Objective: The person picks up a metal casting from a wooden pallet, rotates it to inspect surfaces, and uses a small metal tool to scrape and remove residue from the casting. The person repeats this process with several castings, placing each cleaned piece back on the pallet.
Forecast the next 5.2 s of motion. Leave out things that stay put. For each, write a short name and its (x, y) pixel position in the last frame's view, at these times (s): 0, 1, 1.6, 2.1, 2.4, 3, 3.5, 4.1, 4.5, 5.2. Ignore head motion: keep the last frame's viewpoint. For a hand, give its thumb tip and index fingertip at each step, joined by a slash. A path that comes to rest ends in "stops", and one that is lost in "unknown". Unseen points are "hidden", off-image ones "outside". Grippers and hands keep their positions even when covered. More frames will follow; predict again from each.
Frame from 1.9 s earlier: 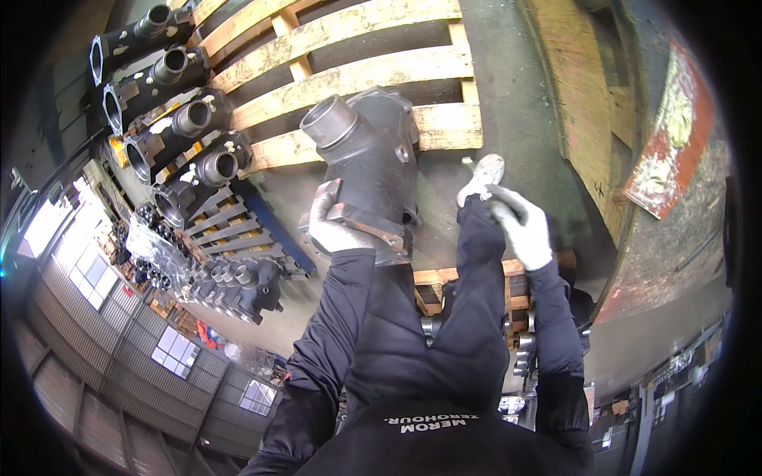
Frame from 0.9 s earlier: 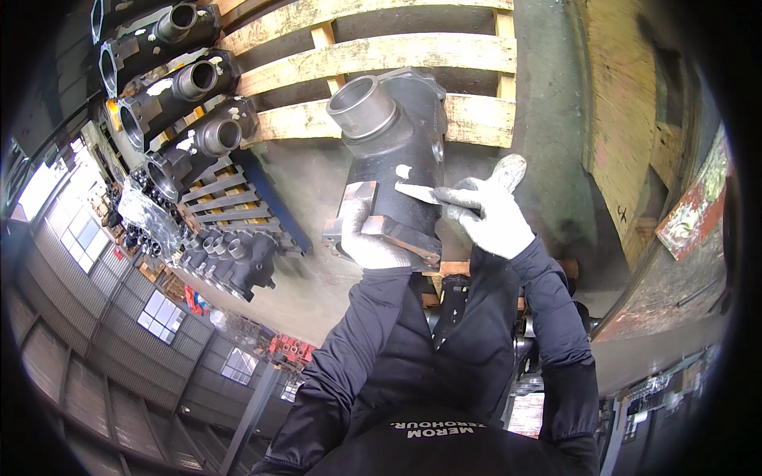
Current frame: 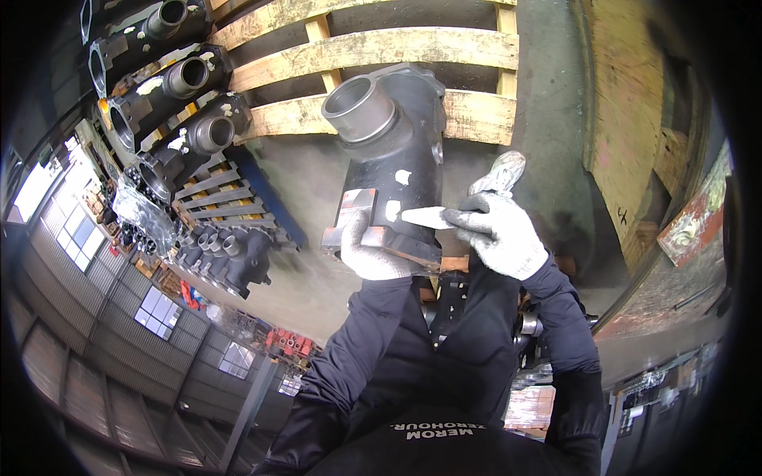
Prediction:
dark metal casting with side spigots: (391, 167) (404, 165) (404, 166) (403, 160) (408, 161) (389, 160) (377, 174) (401, 181) (417, 181) (391, 173)
small putty knife: (441, 218) (431, 182) (438, 213) (441, 208) (487, 205) (516, 180) (511, 136) (480, 119) (533, 199) (471, 226)
left hand: (361, 216)/(360, 191) (338, 215)/(348, 191) (339, 222)/(348, 196) (336, 220)/(345, 195) (334, 212)/(347, 191) (302, 208)/(318, 185) (310, 234)/(317, 210) (425, 254)/(426, 239) (446, 268)/(434, 245) (325, 204)/(333, 191)
right hand: (463, 230)/(446, 212) (447, 197)/(435, 185) (452, 227)/(442, 214) (452, 231)/(445, 212) (497, 228)/(499, 211) (498, 201)/(507, 187) (482, 156)/(483, 136) (456, 146)/(466, 126) (503, 198)/(511, 197) (446, 223)/(460, 212)

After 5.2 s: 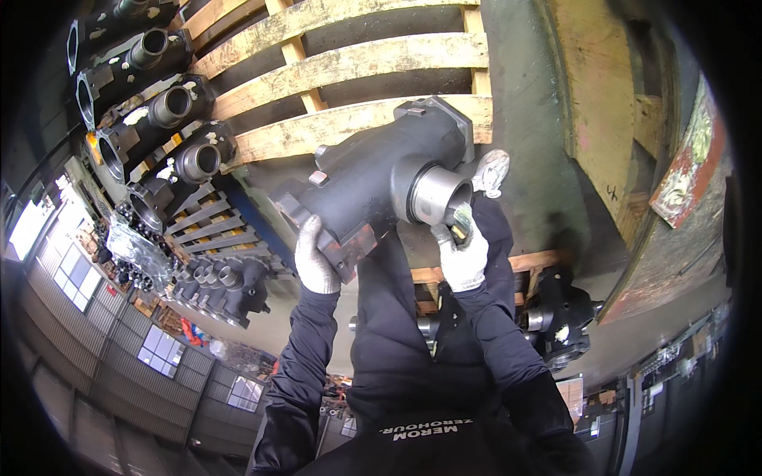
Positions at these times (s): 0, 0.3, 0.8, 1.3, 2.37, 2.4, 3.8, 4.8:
dark metal casting with side spigots: (375, 181) (368, 179) (379, 173) (380, 175) (355, 187) (352, 187) (338, 185) (347, 185)
small putty knife: (461, 224) (488, 217) (665, 243) (659, 229) (380, 161) (375, 161) (341, 146) (343, 136)
left hand: (313, 217)/(320, 205) (298, 216)/(304, 205) (292, 198)/(306, 193) (292, 198)/(305, 193) (296, 204)/(304, 195) (296, 205)/(303, 195) (279, 203)/(287, 193) (276, 208)/(282, 202)
right hand: (436, 224)/(449, 212) (460, 226)/(469, 211) (655, 252)/(669, 239) (650, 242)/(661, 226) (403, 150)/(381, 155) (399, 149)/(375, 156) (357, 140)/(338, 145) (370, 121)/(349, 127)

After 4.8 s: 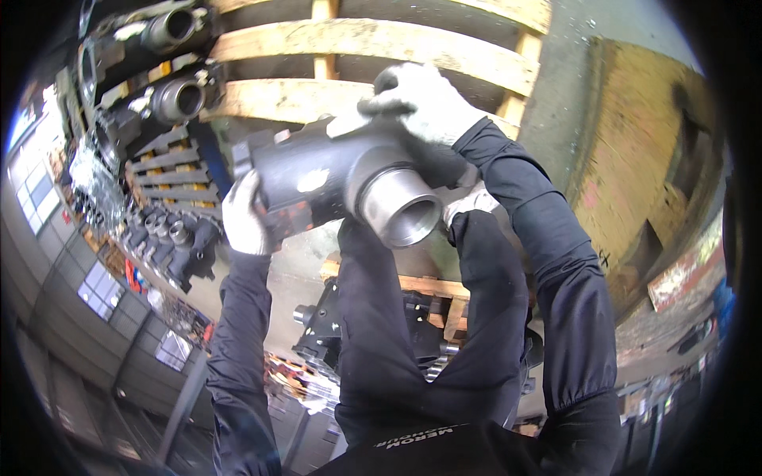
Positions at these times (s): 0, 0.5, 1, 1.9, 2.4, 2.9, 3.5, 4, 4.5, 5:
dark metal casting with side spigots: (343, 173) (363, 162) (350, 165) (390, 193) (418, 216) (417, 222) (403, 190) (401, 196) (381, 200) (407, 217)
small putty knife: (360, 115) (480, 167) (490, 197) (502, 263) (532, 269) (535, 269) (507, 253) (553, 251) (456, 88) (384, 55)
left hand: (253, 178)/(261, 172) (242, 174)/(253, 180) (247, 159)/(275, 151) (314, 197)/(327, 188) (381, 278)/(396, 262) (379, 290)/(396, 278) (372, 280)/(372, 281) (408, 287)/(403, 276) (420, 293)/(413, 275) (479, 306)/(467, 282)
right hand: (397, 108)/(371, 107) (479, 186)/(482, 166) (445, 206)/(465, 200) (464, 253)/(477, 263) (507, 259)/(512, 267) (507, 259)/(513, 265) (484, 244)/(484, 250) (523, 239)/(529, 247) (415, 120)/(440, 99) (359, 113)/(395, 66)

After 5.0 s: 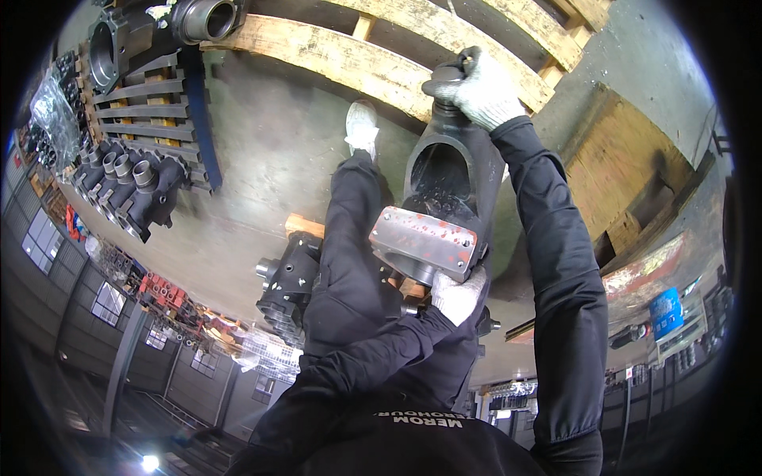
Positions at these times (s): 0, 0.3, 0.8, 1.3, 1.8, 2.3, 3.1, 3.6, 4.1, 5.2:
dark metal casting with side spigots: (443, 190) (457, 192) (448, 199) (454, 201) (441, 202) (439, 182) (447, 190) (465, 192) (483, 187) (490, 179)
small putty knife: (462, 50) (529, 80) (539, 137) (565, 220) (553, 237) (532, 264) (545, 257) (568, 233) (586, 212) (586, 299)
left hand: (484, 272)/(474, 251) (467, 277)/(457, 250) (417, 242)/(410, 232) (420, 250)/(414, 245) (398, 243)/(385, 231) (401, 237)/(392, 214) (427, 261)/(422, 244) (491, 274)/(473, 271) (524, 262)/(508, 257) (514, 191)/(494, 186)
right hand: (426, 90)/(462, 61) (476, 102)/(513, 92) (487, 142)/(519, 137) (518, 204)/(542, 209) (507, 220)/(528, 225) (507, 248)/(522, 249) (516, 245)/(529, 248) (553, 217)/(554, 221) (571, 194)/(572, 206) (577, 309)/(590, 309)

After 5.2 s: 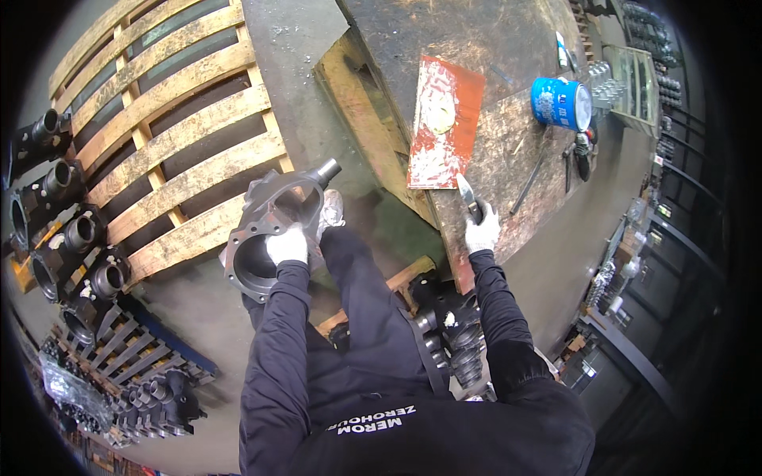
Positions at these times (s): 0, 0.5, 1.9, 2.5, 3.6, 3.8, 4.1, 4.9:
dark metal casting with side spigots: (276, 232) (273, 234) (275, 229) (279, 231) (236, 202) (175, 174) (87, 139) (58, 112)
small putty knife: (469, 198) (476, 177) stops
left hand: (293, 221)/(289, 230) (298, 228)/(282, 236) (260, 260)/(248, 260) (254, 261)/(238, 257) (213, 230)/(214, 241) (170, 212)/(176, 226) (96, 169)/(106, 180) (56, 127)/(65, 142)
right hand: (472, 214)/(482, 200) (465, 202)/(479, 186) (312, 246)/(333, 225) (304, 255)/(322, 228) (285, 208)/(296, 182) (213, 159)/(223, 130) (109, 107)/(115, 87) (77, 75)/(89, 47)

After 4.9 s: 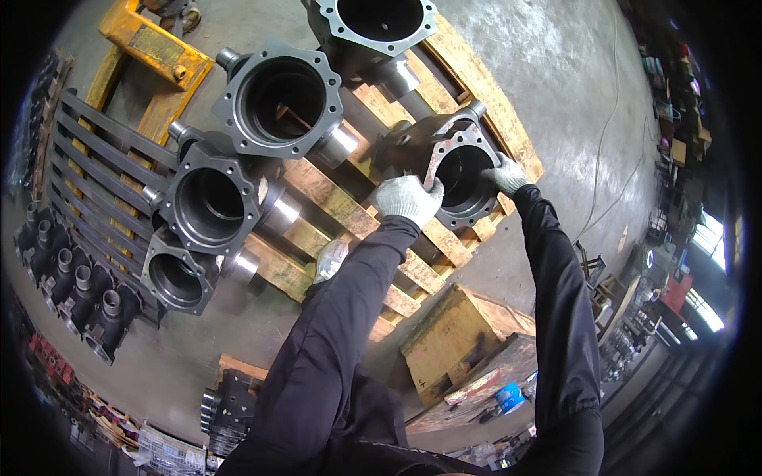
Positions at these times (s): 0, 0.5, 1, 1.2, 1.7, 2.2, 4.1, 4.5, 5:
dark metal casting with side spigots: (109, 322) (109, 322) (109, 322) (109, 322) (109, 322) (119, 325) (331, 356) (332, 350) (343, 340)
left hand: (435, 180)/(413, 191) (254, 332)/(244, 336) (220, 420)/(216, 418) (210, 424)/(210, 421) (168, 400)/(174, 400) (128, 339)/(133, 332) (288, 294)/(295, 295) (291, 285)/(295, 287) (311, 275)/(313, 275)
right hand: (477, 175)/(492, 154) (450, 315)/(445, 313) (395, 382)/(396, 375) (385, 378)/(384, 376) (276, 351)/(280, 348) (119, 285)/(129, 275) (366, 358)/(364, 352) (363, 357)/(361, 353) (372, 344)/(369, 343)

